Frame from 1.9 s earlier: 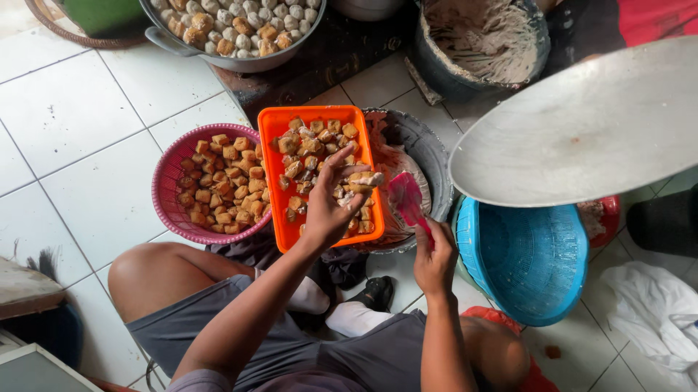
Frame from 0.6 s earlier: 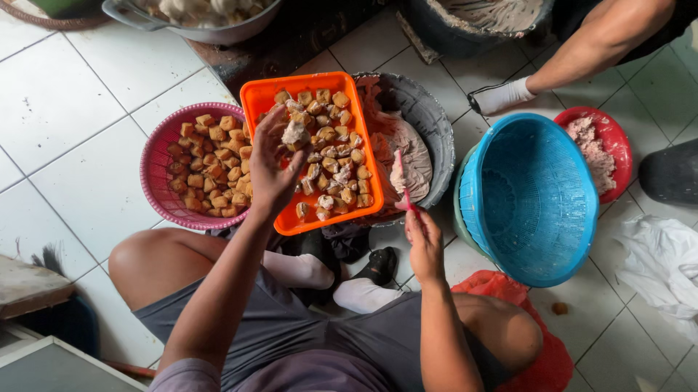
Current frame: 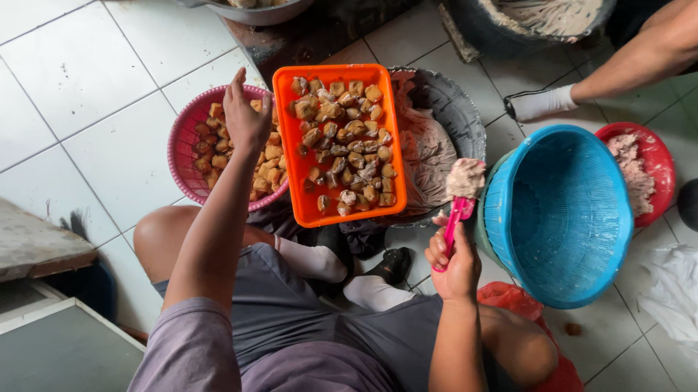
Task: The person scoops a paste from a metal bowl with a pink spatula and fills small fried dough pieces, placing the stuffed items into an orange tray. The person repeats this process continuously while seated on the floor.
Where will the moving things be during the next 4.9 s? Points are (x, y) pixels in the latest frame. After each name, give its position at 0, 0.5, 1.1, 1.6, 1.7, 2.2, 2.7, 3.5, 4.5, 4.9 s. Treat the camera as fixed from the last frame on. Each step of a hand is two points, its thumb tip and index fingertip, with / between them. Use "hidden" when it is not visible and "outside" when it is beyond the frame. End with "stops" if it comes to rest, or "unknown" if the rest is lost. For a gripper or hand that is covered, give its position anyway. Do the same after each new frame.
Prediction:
pink spatula: (461, 205) (448, 204) (421, 200) (445, 213) (442, 214) (438, 198) (407, 213) (408, 219) (454, 216) (444, 218)
fried dough piece: hidden hidden (267, 155) (399, 217) (404, 221) (399, 219) (380, 200) (376, 209) hidden hidden
left hand: (269, 97)/(240, 70) (278, 176)/(263, 166) (275, 142)/(272, 147) (396, 227)/(386, 225) (398, 232)/(386, 229) (386, 222)/(391, 216) (384, 198)/(374, 199) (379, 224)/(376, 169) (244, 166)/(236, 149) (275, 179)/(263, 175)
right hand: (463, 224)/(438, 221) (446, 223)/(429, 222) (403, 224)/(401, 226) (403, 233)/(413, 222) (410, 231)/(414, 223) (411, 223)/(410, 217) (410, 230)/(394, 229) (420, 236)/(424, 221) (453, 231)/(430, 228) (446, 234)/(421, 233)

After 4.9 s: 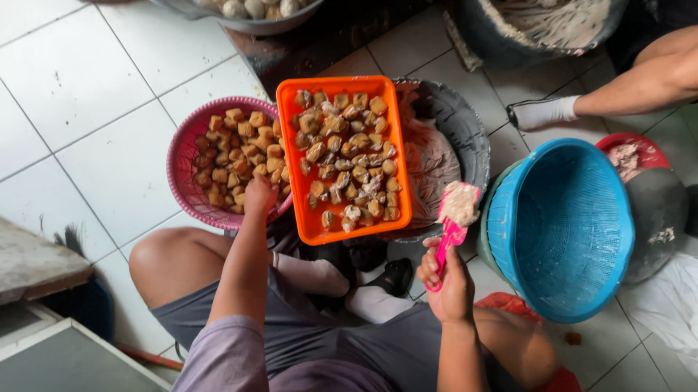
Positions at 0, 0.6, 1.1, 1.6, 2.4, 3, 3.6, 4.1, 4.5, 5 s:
pink spatula: (454, 229) (425, 217) (437, 215) (446, 211) (421, 214) (415, 223) (402, 221) (474, 220) (458, 152) (418, 136)
fried dough piece: hidden (350, 187) (390, 224) (389, 231) (401, 215) (370, 199) (344, 204) (310, 175) stops
left hand: (278, 184)/(265, 180) (344, 194)/(351, 180) (396, 232)/(399, 217) (385, 232)/(395, 223) (398, 233)/(408, 215) (387, 218)/(385, 193) (367, 224)/(361, 197) (293, 172)/(284, 148) (268, 199)/(249, 178) (263, 200)/(245, 188)
right hand: (455, 245)/(430, 244) (399, 238)/(398, 231) (399, 238)/(402, 237) (416, 239)/(417, 231) (424, 242)/(413, 231) (426, 245)/(432, 233) (414, 247)/(410, 238) (468, 239)/(448, 231) (457, 178)/(456, 169) (424, 149)/(427, 147)

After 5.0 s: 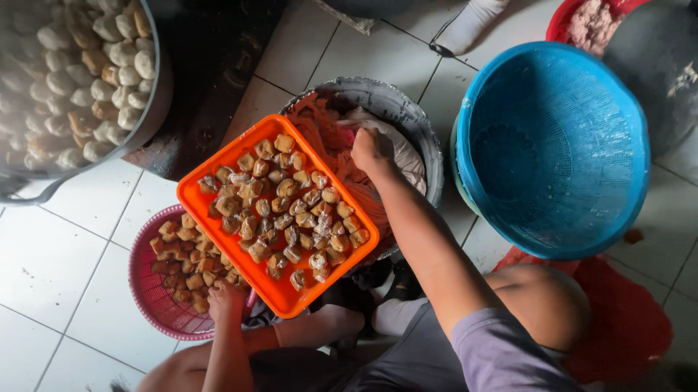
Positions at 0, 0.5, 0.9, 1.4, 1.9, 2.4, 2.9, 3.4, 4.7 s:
pink spatula: (347, 136) (325, 124) (320, 144) (333, 200) (343, 242) (336, 264) (324, 254) (349, 234) (350, 243)
fried dough piece: hidden hidden hidden (315, 267) (293, 249) (295, 275) (258, 275) (217, 239) hidden
left hand: (241, 280)/(221, 278) (240, 277)/(233, 280) (219, 268)/(216, 268) (313, 276)/(301, 262) (286, 256)/(291, 253) (297, 297)/(282, 268) (267, 281)/(253, 267) (224, 238)/(219, 237) (230, 259)/(215, 265)
right hand: (359, 145)/(363, 141) (338, 133)/(334, 137) (333, 184)/(329, 181) (330, 257)/(333, 245) (359, 262)/(341, 275) (355, 286)/(357, 268) (348, 281)/(348, 275) (370, 258)/(361, 263) (350, 272)/(348, 270)

